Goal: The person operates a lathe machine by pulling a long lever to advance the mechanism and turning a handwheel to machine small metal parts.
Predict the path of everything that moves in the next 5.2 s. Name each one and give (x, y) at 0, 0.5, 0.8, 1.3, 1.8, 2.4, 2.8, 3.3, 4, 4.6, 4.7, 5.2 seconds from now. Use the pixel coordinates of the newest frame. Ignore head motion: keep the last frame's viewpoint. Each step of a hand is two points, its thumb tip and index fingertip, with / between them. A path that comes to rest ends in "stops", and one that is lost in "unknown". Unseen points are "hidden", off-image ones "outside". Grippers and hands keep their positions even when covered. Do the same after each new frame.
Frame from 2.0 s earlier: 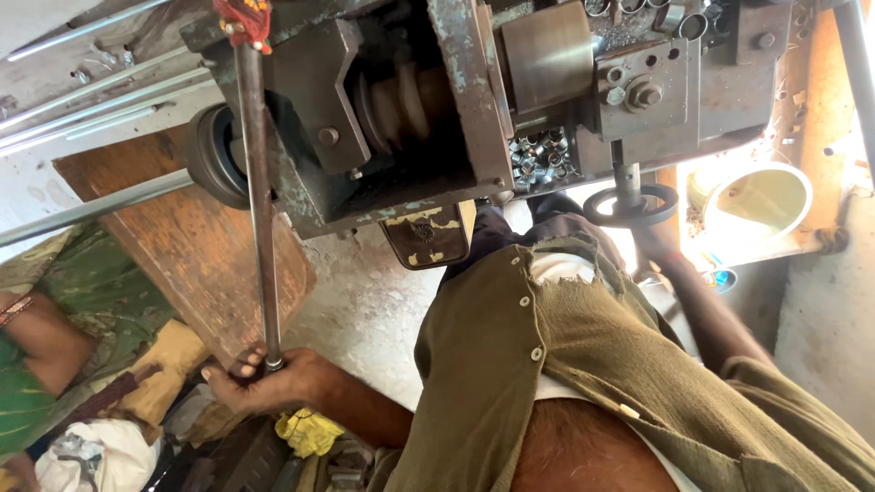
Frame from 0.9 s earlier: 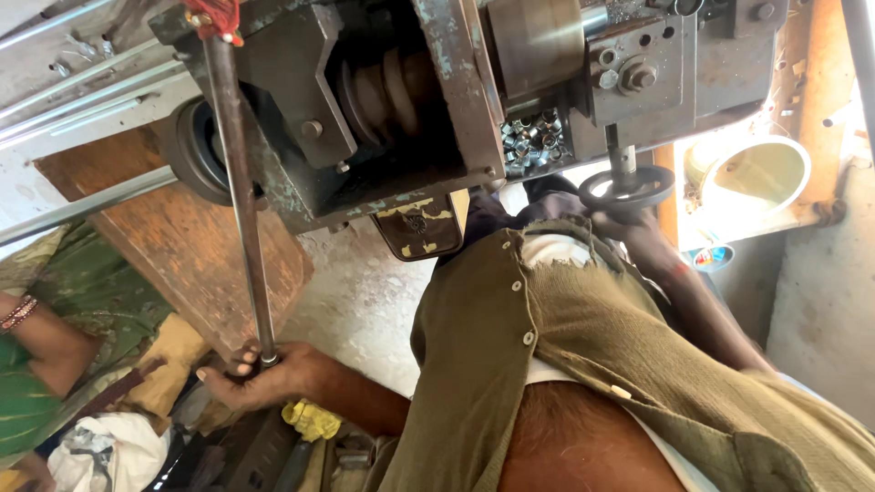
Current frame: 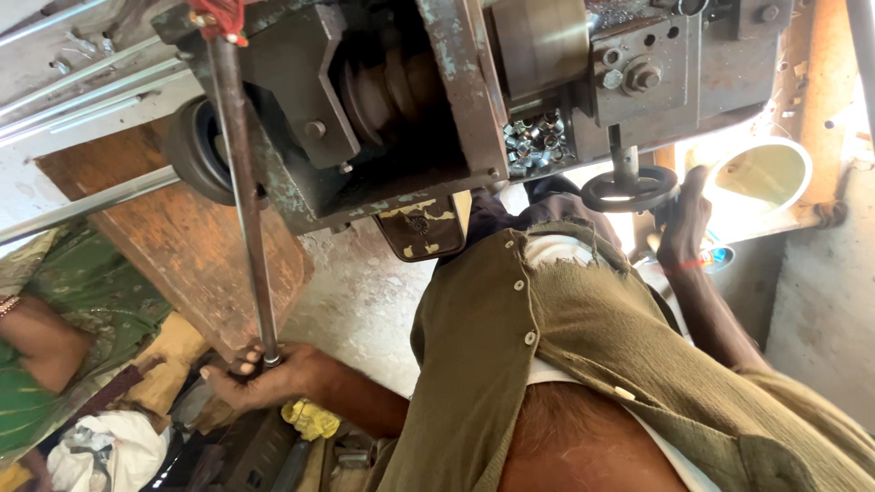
right hand: (693, 174)/(656, 200) (634, 216)/(616, 217) (617, 192)/(603, 184) (636, 190)/(632, 177) (713, 164)/(652, 177) (649, 190)/(633, 208) (655, 197)/(637, 197) (606, 195)/(610, 192) (707, 175)/(659, 178) (725, 165)/(661, 179) (661, 193)/(634, 192) (636, 236)/(605, 221)

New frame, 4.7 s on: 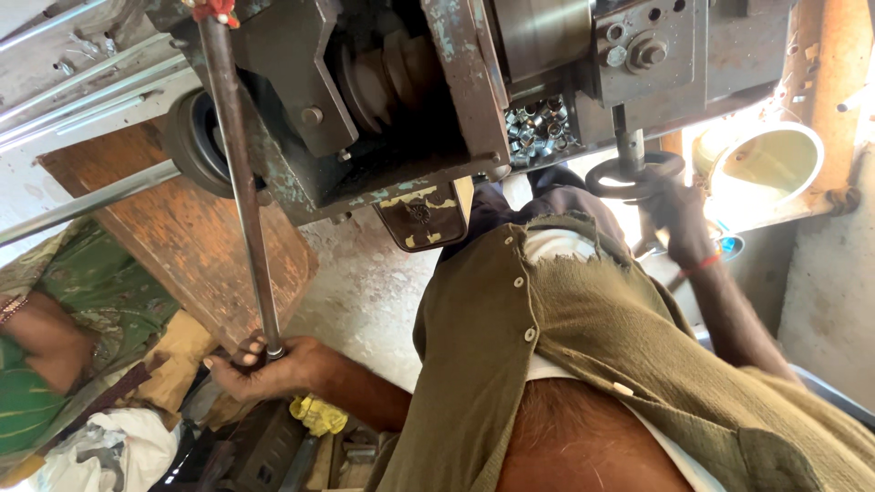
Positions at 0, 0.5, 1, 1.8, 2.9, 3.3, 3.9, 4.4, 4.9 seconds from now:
right hand: (658, 180)/(631, 180) (633, 224)/(603, 210) (600, 202)/(590, 198) (713, 150)/(650, 164) (609, 182)/(612, 181) (632, 194)/(617, 173) (720, 153)/(658, 165) (678, 165)/(650, 176) (627, 210)/(613, 215)

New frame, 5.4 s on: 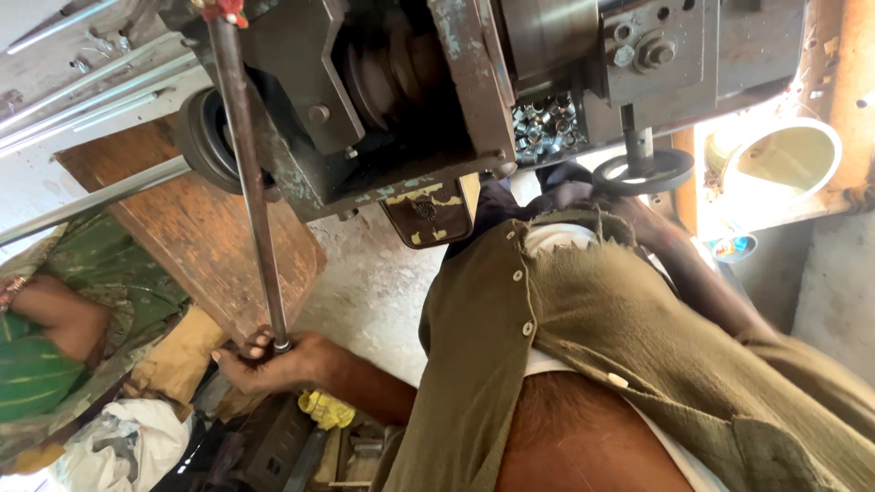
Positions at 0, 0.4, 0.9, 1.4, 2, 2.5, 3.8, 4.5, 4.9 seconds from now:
right hand: (602, 201)/(589, 198) (618, 194)/(609, 181) (730, 145)/(664, 161) (611, 194)/(609, 196) (635, 180)/(625, 173) (645, 177)/(643, 162) (648, 171)/(638, 171) (615, 198)/(616, 178) (619, 198)/(616, 192)

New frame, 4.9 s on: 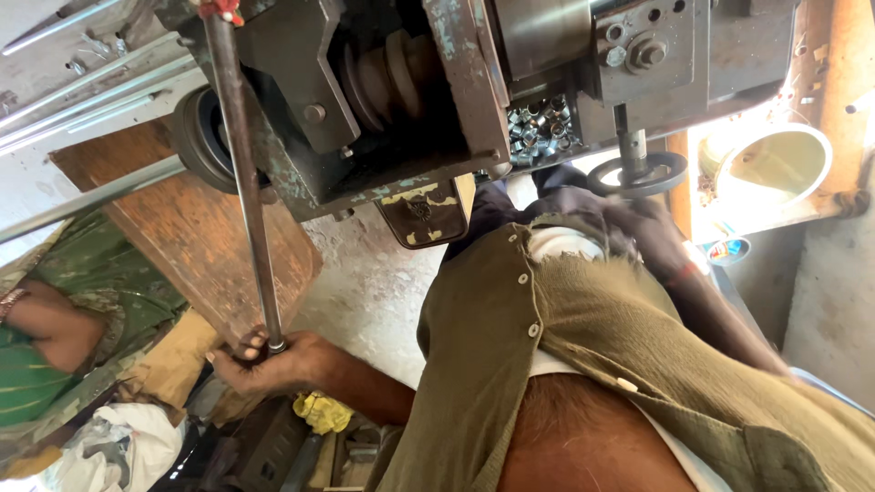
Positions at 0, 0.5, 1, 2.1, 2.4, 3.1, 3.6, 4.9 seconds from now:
right hand: (612, 204)/(610, 199) (722, 152)/(661, 173) (605, 192)/(603, 188) (645, 179)/(641, 174) (645, 192)/(631, 191) (716, 152)/(676, 184) (646, 200)/(631, 204) (728, 150)/(664, 164)

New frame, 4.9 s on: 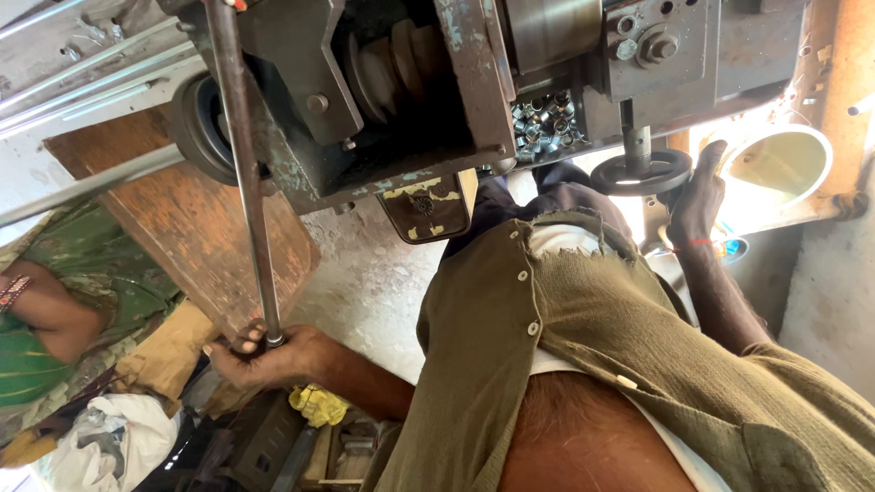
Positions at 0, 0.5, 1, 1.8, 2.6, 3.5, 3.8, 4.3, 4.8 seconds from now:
right hand: (727, 151)/(663, 165) (649, 175)/(635, 187) (618, 209)/(609, 215) (612, 192)/(613, 174) (733, 143)/(667, 162) (628, 181)/(623, 175) (626, 198)/(614, 197) (701, 160)/(659, 166) (742, 151)/(672, 161)

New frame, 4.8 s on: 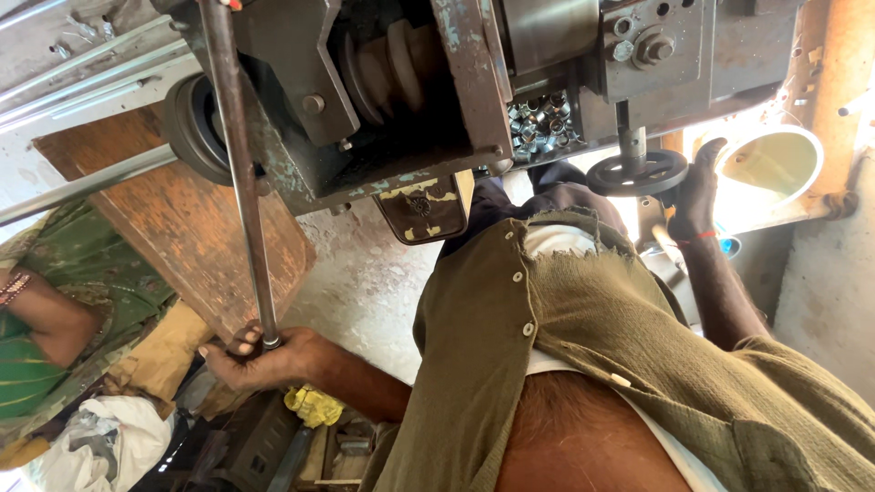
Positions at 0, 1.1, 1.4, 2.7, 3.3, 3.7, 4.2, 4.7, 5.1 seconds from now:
right hand: (737, 147)/(668, 158) (605, 188)/(606, 181) (629, 176)/(630, 162) (657, 167)/(640, 175) (590, 194)/(587, 178) (613, 190)/(607, 176) (719, 143)/(658, 161) (607, 189)/(609, 187) (621, 212)/(603, 217)

